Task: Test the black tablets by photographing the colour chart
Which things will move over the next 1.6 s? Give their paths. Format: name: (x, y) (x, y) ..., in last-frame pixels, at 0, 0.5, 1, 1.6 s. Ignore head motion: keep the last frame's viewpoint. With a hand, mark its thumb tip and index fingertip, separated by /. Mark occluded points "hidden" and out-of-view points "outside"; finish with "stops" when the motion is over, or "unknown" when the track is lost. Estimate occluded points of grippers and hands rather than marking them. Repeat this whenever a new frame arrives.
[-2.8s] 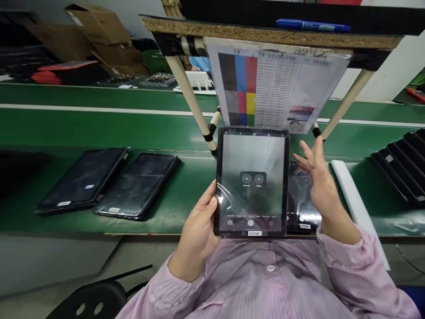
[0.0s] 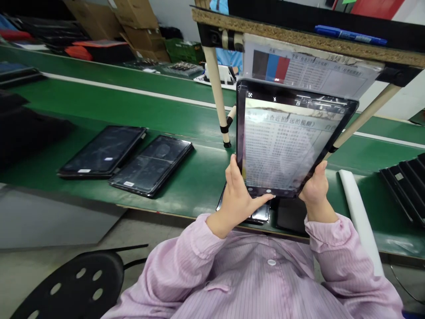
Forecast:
black tablet: (287, 142) (274, 160) (295, 187) (304, 195)
left hand: (274, 196)/(232, 155) (228, 178)/(227, 159) (263, 189)/(261, 175) (273, 191)/(274, 175)
right hand: (323, 161)/(293, 147) (334, 176)/(310, 151) unknown

